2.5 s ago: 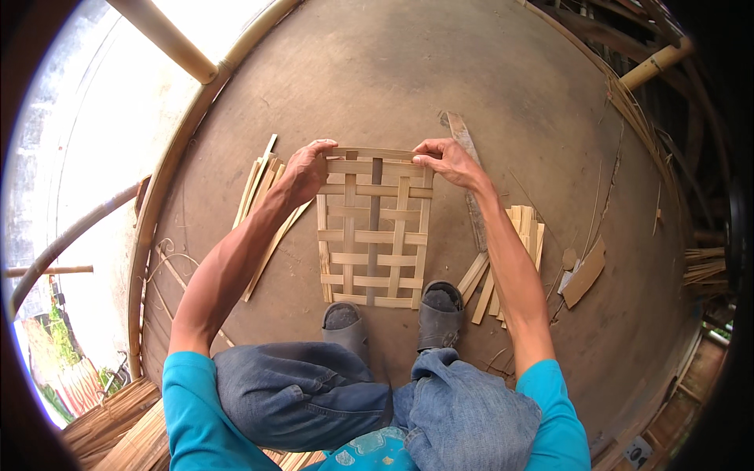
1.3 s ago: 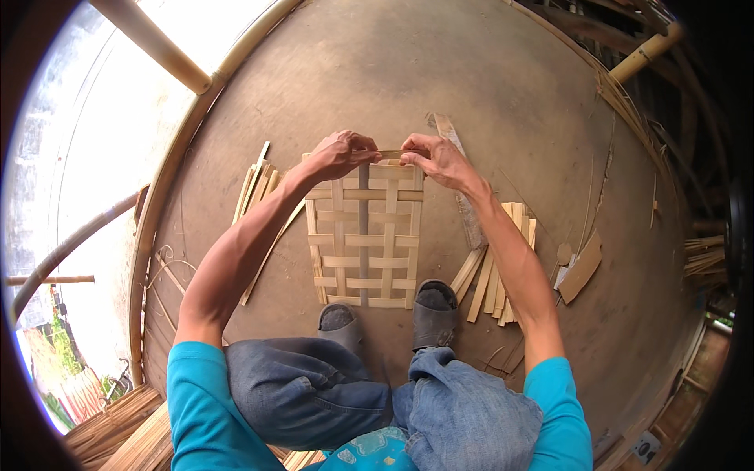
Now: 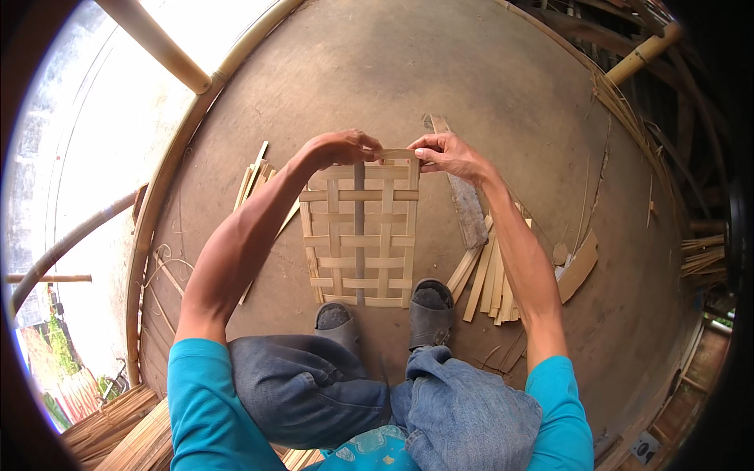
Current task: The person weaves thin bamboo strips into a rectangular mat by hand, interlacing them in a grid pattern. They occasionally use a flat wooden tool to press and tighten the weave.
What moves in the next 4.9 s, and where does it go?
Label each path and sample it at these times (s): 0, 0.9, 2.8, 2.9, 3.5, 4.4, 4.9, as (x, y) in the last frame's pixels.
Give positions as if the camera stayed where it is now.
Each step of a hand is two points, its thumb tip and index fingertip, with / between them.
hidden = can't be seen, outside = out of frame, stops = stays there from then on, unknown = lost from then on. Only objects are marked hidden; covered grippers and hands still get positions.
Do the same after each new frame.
right hand: (413, 151)/(406, 152) (404, 154)/(405, 158) (399, 160)/(404, 163) stops

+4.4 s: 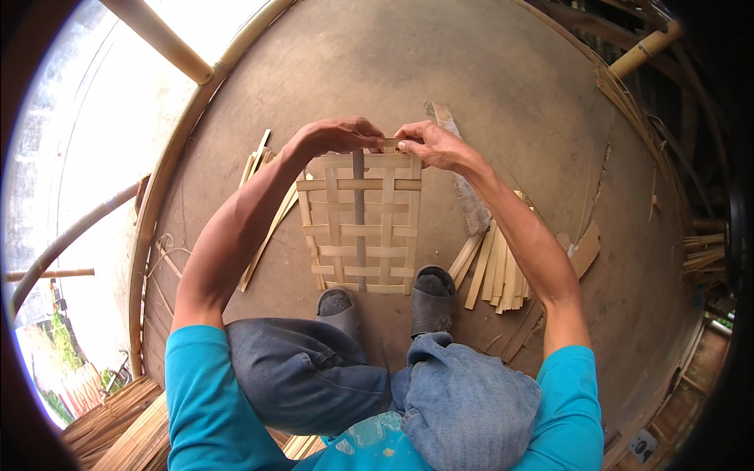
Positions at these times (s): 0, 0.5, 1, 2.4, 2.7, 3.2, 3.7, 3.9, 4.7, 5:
left hand: (387, 147)/(379, 147) (381, 145)/(375, 150) (380, 144)/(377, 150) (367, 140)/(354, 149) (370, 142)/(360, 150) (369, 143)/(357, 152) (365, 142)/(354, 151) (369, 166)/(352, 162) (351, 182)/(347, 171) (353, 180)/(349, 166)
right hand: (398, 143)/(395, 148) (395, 143)/(392, 144) (396, 147)/(391, 147) (388, 141)/(388, 151) (389, 144)/(387, 152) (392, 144)/(388, 155) (395, 129)/(399, 134) (365, 168)/(380, 142) (361, 182)/(386, 153) (365, 184)/(378, 142)

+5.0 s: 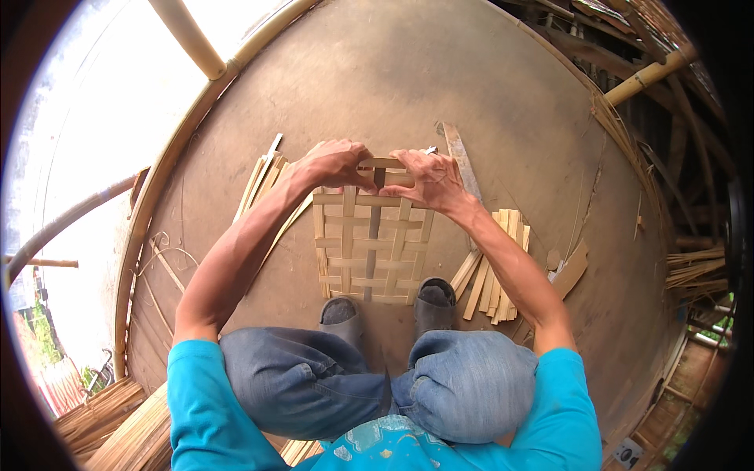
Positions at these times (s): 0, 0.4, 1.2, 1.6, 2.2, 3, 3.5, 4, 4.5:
woven bamboo lattice mat: (373, 231) (373, 236) (371, 238) (372, 229) (370, 230) (373, 227) (356, 226) (340, 207) (382, 186)
left hand: (372, 192)/(367, 178) (366, 205)/(358, 187) (368, 205)/(358, 187) (322, 135)/(314, 134) (335, 169)/(337, 181) (340, 171)/(343, 179) (311, 170)/(318, 175) (277, 160)/(285, 160) (354, 259)/(340, 223)
right hand: (382, 196)/(396, 157) (472, 186)/(450, 180) (441, 168)/(430, 185) (433, 160)/(417, 168) (419, 172)/(416, 176) (422, 179)/(419, 183) (407, 180)/(406, 179) (400, 220)/(398, 220) (419, 224)/(432, 211)

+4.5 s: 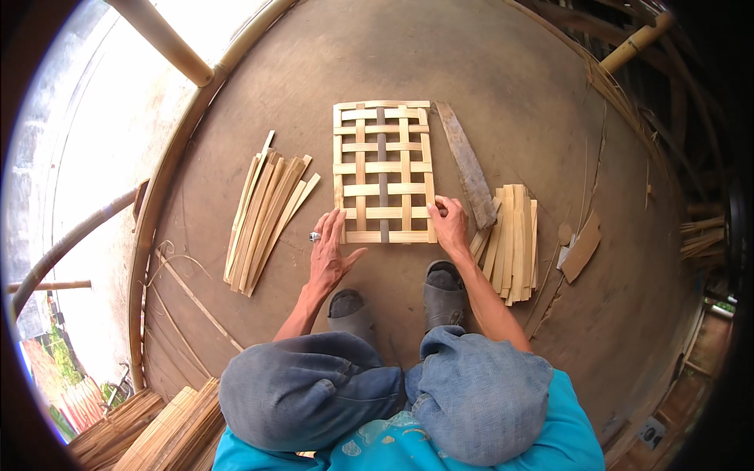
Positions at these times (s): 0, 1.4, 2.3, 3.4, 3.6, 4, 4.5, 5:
left hand: (360, 249)/(343, 213) (363, 250)/(356, 213) (348, 255)/(347, 232) (344, 256)/(347, 237) (348, 257)/(352, 236) (359, 257)/(356, 238) stops
right hand: (424, 207)/(437, 194) (403, 249)/(399, 211) (358, 259)/(354, 234) (424, 256)/(428, 232) (423, 256)/(427, 232) (417, 254)/(421, 238) stops

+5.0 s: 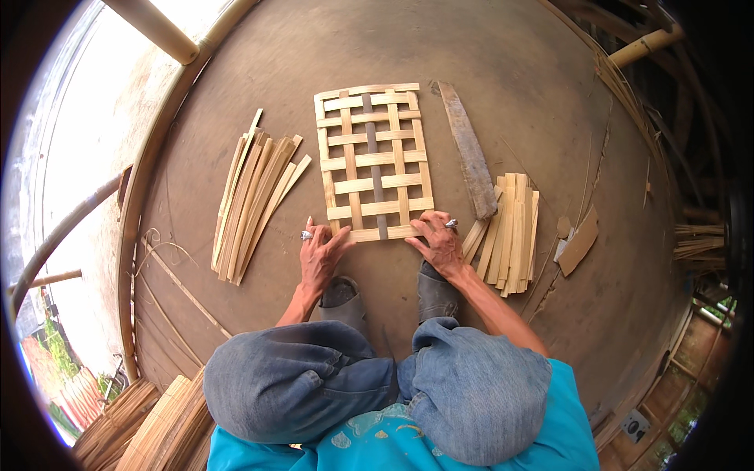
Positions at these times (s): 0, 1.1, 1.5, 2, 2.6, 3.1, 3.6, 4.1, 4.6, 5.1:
woven bamboo lattice mat: (373, 161) (369, 177) (367, 180) (370, 193) (368, 197) (369, 197) (368, 194) (357, 179) (316, 161) (275, 140)
long flat machete-like blade tool: (469, 150) (469, 150) (469, 150) (469, 150) (469, 150) (469, 150) (469, 150) (469, 150) (467, 145) (452, 171)
left hand: (350, 246)/(347, 228) (328, 226)/(330, 233) (329, 239)/(330, 247) (336, 248)/(340, 251) (339, 251)/(341, 253) (339, 252)/(342, 254) (339, 248)/(341, 250) (326, 225)/(334, 229) (306, 225)/(314, 221) (289, 217)/(291, 207)
right hand: (410, 241)/(415, 225) (411, 214)/(421, 220) (412, 225)/(430, 231) (413, 234)/(421, 239) (409, 238)/(411, 238) (409, 238)/(409, 233) (411, 233)/(414, 238) (413, 202)/(411, 211) (460, 166)/(484, 141) (459, 202)/(458, 179)

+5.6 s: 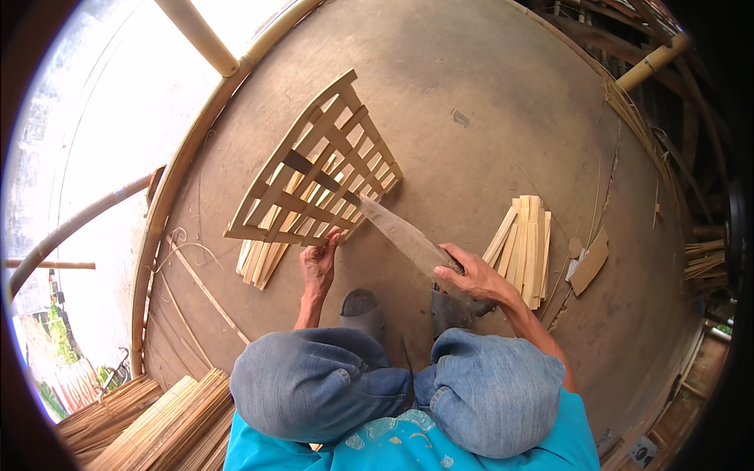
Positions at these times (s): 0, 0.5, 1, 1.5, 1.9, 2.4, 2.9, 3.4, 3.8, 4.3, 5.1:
woven bamboo lattice mat: (320, 172) (319, 173) (322, 186) (340, 197) (346, 206) (351, 206) (346, 209) (313, 173) (314, 163) (364, 191) (398, 215)
long flat machete-like blade tool: (419, 248) (422, 244) (418, 220) (420, 222) (429, 229) (429, 229) (429, 229) (408, 220) (407, 224) (469, 257) (423, 259)
left hand: (335, 237)/(335, 229) (334, 238)/(335, 231) (336, 240)/(337, 232) (341, 245)/(341, 237) (346, 250)/(343, 244) (352, 248)/(350, 243) (347, 250)/(344, 244) (333, 230)/(335, 223) (336, 224)/(334, 219) (340, 233)/(343, 241) (350, 240)/(345, 226)
right hand: (437, 270)/(437, 256) (433, 247)/(431, 241) (432, 240)/(436, 221) (416, 194)/(416, 175) (414, 171)/(413, 142) (416, 174)/(413, 148) (407, 179)/(404, 150) (400, 235)/(404, 195) (404, 239)/(406, 197) (462, 243)/(457, 240) (425, 251)/(414, 234)

